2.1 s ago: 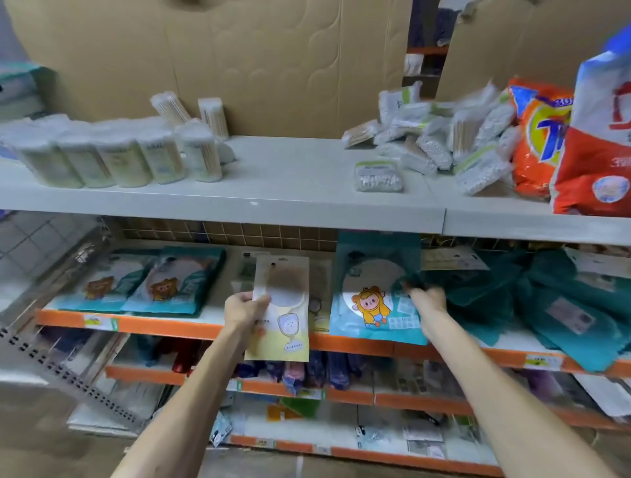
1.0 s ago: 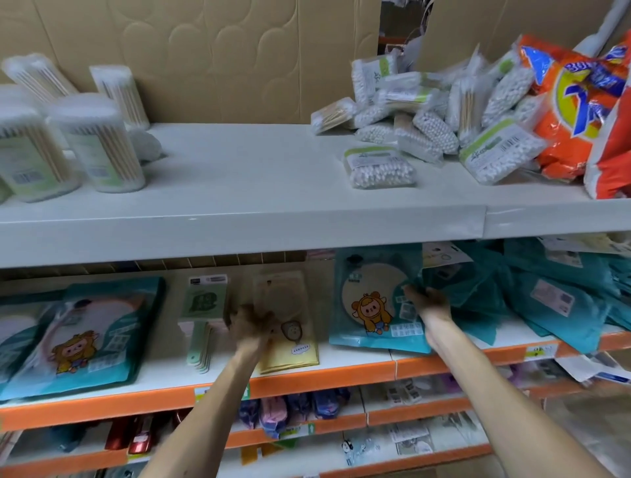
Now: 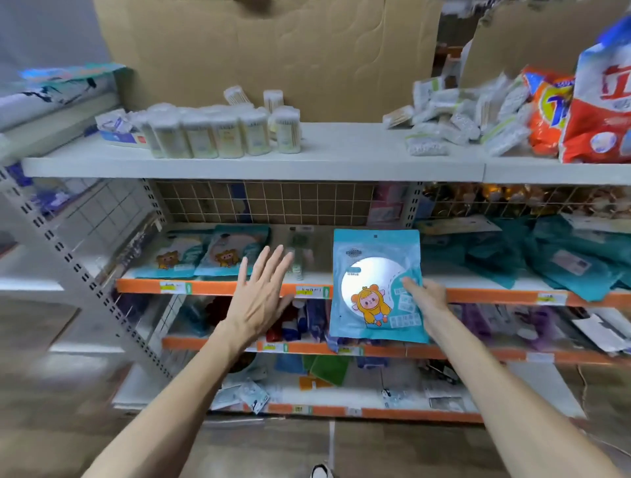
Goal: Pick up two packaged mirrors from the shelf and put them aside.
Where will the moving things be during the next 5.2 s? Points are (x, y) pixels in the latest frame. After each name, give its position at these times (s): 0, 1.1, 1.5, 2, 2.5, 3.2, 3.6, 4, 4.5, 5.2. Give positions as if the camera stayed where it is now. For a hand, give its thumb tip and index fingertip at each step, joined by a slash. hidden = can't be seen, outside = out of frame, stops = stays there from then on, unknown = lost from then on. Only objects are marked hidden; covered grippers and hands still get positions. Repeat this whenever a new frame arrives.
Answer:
teal packaged round mirror with white rim: (377, 285) (230, 266) (229, 253) (200, 252) (186, 251) (192, 254) (192, 254) (192, 254) hidden hidden
left hand: (292, 293)/(286, 254) (136, 269)/(133, 236) (141, 253)/(140, 229) (125, 246)/(125, 217) (138, 248)/(132, 220) (154, 250)/(151, 224) (221, 242)/(226, 208) (346, 292)/(372, 248) (597, 400)/outside outside
right hand: (401, 282)/(401, 288) (242, 258)/(242, 265) (239, 245)/(242, 249) (210, 240)/(217, 247) (196, 240)/(196, 244) (197, 248)/(204, 235) (239, 251)/(254, 214) (368, 318)/(394, 263) outside outside

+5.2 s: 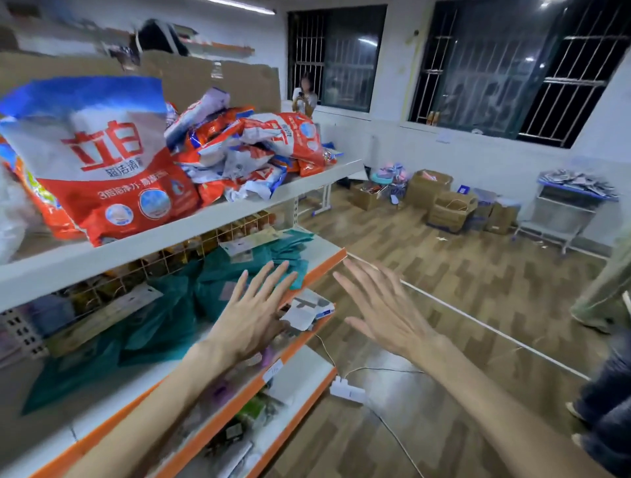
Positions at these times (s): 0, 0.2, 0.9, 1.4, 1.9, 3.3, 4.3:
white and yellow packaged hand mirror: (250, 241) (250, 241) (250, 241) (250, 241) (250, 241) (281, 255) (281, 254)
teal packaged round mirror with yellow rim: hidden hidden (257, 253) (257, 253) (257, 253) (257, 253) (248, 243)
left hand: (289, 327)/(288, 275) (287, 307)/(280, 264) (256, 300)/(238, 267) (257, 279)/(243, 249) (252, 291)/(238, 266) (248, 272)/(237, 279) (238, 252)/(223, 247)
right hand: (346, 318)/(342, 269) (333, 301)/(327, 258) (300, 268)/(285, 242) (297, 251)/(283, 227) (278, 248)/(270, 233) (295, 248)/(299, 250) (296, 242)/(296, 245)

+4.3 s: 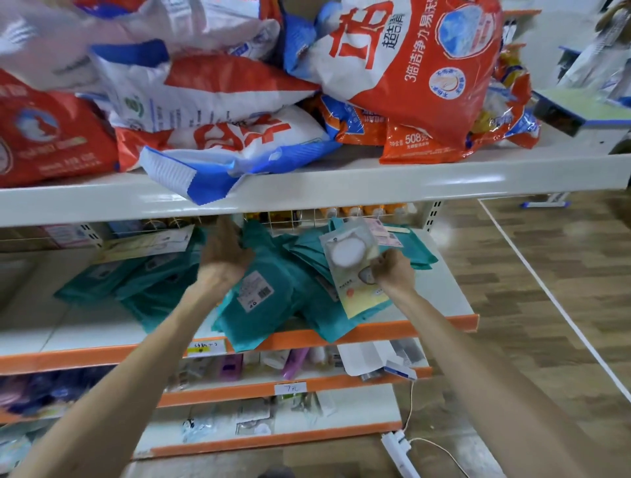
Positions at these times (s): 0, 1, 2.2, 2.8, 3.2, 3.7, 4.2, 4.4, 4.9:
white and yellow packaged hand mirror: (355, 267) (335, 279) (99, 457) outside outside outside outside outside outside
teal packaged round mirror with yellow rim: (246, 246) (266, 292) outside outside outside outside outside outside outside
left hand: (249, 248)/(236, 231) (253, 279)/(235, 282) outside outside outside outside outside outside outside
right hand: (379, 265)/(378, 269) (350, 263)/(351, 264) (138, 402)/(137, 411) outside outside outside outside outside (1, 284)/(13, 288)

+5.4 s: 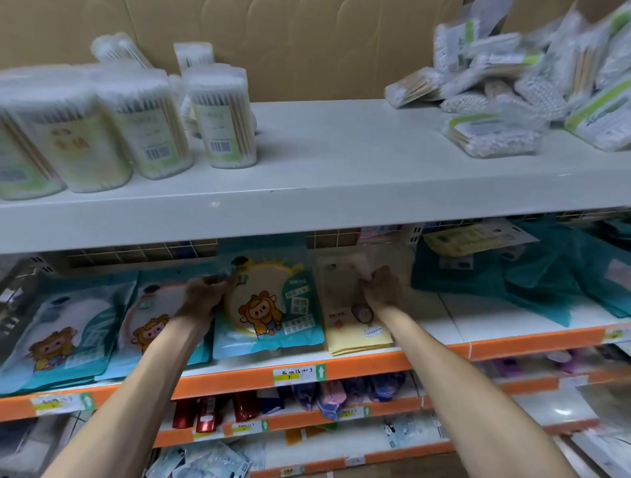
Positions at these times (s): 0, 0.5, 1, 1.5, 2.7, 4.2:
teal packaged round mirror with yellow rim: (266, 296) (261, 302) (239, 334) (134, 380) (122, 318) hidden
left hand: (237, 275)/(238, 282) (230, 282)/(226, 286) (207, 317)/(195, 319) (107, 355)/(108, 370) (130, 289)/(131, 294) unknown
right hand: (360, 279)/(374, 280) (361, 272)/(371, 268) (319, 303)/(324, 259) (241, 322)/(248, 277) (224, 298)/(243, 277) unknown

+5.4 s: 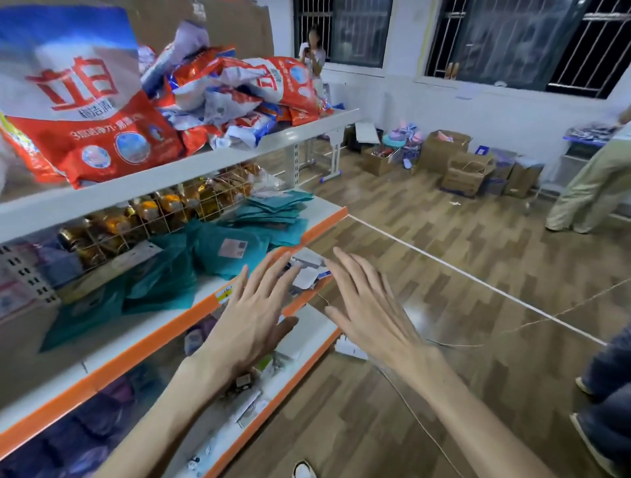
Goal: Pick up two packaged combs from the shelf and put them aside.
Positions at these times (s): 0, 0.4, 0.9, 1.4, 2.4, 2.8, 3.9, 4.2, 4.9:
left hand: (298, 319)/(295, 264) (301, 235)/(297, 201) (282, 208)/(267, 182) (269, 176)/(255, 169) (260, 246)/(248, 228) (265, 237)/(251, 221) (251, 248)/(239, 233) (243, 248)/(231, 233) (246, 245)/(236, 230)
right hand: (331, 309)/(332, 261) (331, 227)/(327, 197) (310, 194)/(301, 171) (296, 190)/(281, 169) (300, 203)/(284, 193) (296, 207)/(280, 197) (281, 211)/(271, 202) (261, 200)/(264, 198) (280, 183)/(287, 187)

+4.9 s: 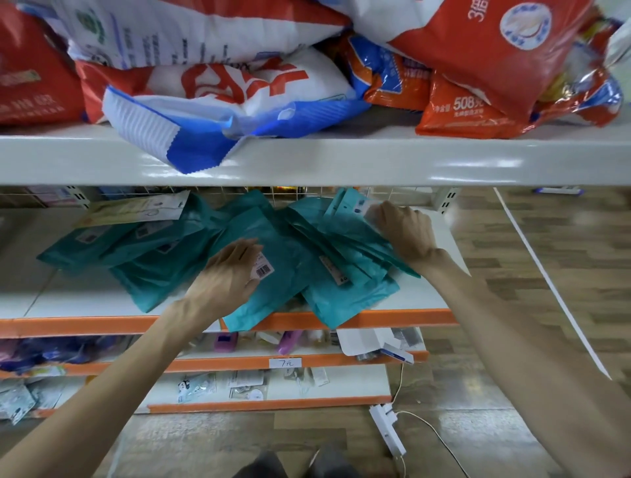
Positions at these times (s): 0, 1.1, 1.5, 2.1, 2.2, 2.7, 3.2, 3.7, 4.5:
beige square hand mirror with bear picture: (373, 210) (352, 242) (357, 237) (359, 243) (362, 242) (355, 236) (340, 247) (294, 261) outside
teal packaged round mirror with orange rim: (258, 270) (258, 270) (249, 268) (247, 277) (248, 274) (258, 237) (255, 254) (180, 254) outside
left hand: (254, 281)/(257, 250) (305, 250)/(256, 234) (289, 264)/(267, 237) (288, 288)/(253, 250) (285, 284)/(254, 253) (230, 222)/(238, 208) (231, 248)/(229, 247) (166, 246)/(161, 241) outside
right hand: (382, 210)/(390, 223) (371, 231)/(367, 238) (373, 230)/(369, 237) (373, 234)/(368, 238) (376, 233)/(372, 238) (369, 228)/(365, 235) (361, 239)/(360, 247) (340, 247)/(338, 240) (14, 421)/(9, 424)

